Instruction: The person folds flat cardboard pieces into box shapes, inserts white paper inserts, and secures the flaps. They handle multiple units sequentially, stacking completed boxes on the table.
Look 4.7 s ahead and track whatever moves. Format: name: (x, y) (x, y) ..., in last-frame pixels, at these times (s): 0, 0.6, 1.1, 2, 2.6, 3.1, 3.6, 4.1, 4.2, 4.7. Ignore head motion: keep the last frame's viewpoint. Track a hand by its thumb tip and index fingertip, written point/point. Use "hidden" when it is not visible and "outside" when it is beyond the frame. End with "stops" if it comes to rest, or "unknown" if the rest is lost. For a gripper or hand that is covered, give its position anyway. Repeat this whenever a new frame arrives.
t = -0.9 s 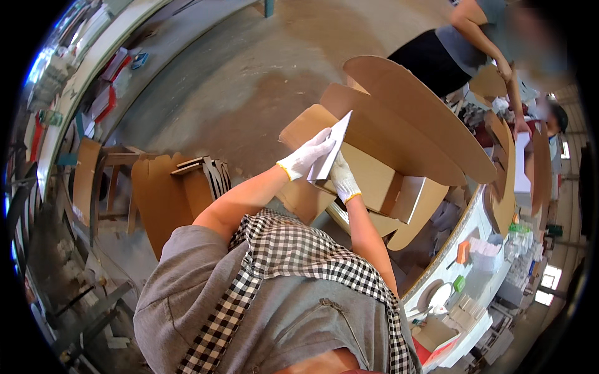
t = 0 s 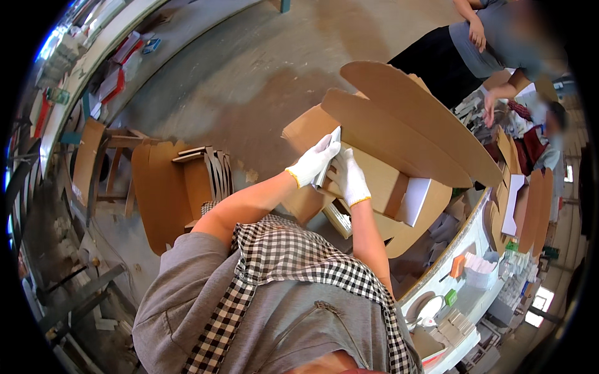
brown cardboard box with white sides and open lid: (391, 159) (391, 157) (388, 158) (404, 188) (403, 194) stops
left hand: (340, 144)/(336, 137) (344, 157)/(337, 139) (337, 148)/(337, 133) (360, 145)/(364, 150) (384, 129)/(377, 140) (428, 199)/(417, 210) (413, 261)/(399, 263) (405, 273)/(390, 272) (403, 282)/(388, 278) (402, 302)/(387, 295)
right hand: (349, 150)/(336, 149) (346, 142)/(331, 142) (345, 140)/(330, 135) (380, 165)/(376, 148) (386, 165)/(396, 147) (411, 263)/(418, 243) (402, 273)/(405, 261) (392, 290)/(400, 276) (391, 297)/(398, 281) (388, 316)/(395, 299)

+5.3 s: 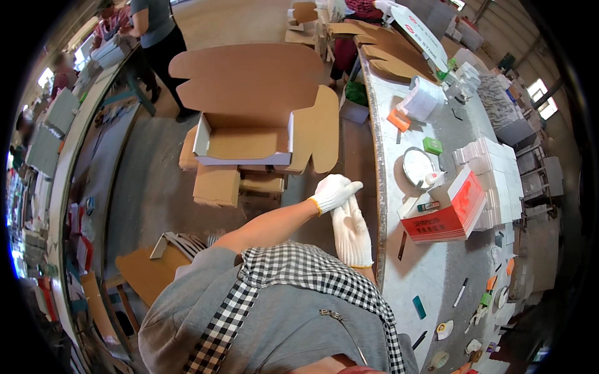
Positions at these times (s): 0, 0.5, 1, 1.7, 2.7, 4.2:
brown cardboard box with white sides and open lid: (246, 119) (246, 119) (246, 119) (246, 119) (251, 110) (280, 87)
left hand: (359, 184)/(346, 194) (371, 197)/(357, 204) (402, 220)/(389, 221) (418, 246)/(416, 240) (278, 159)/(271, 148) (360, 118)/(354, 121)
right hand: (363, 209)/(347, 189) (390, 234)/(369, 206) (386, 264)/(380, 249) (398, 269)/(409, 259) (402, 114)/(402, 113) (427, 125)/(433, 127)

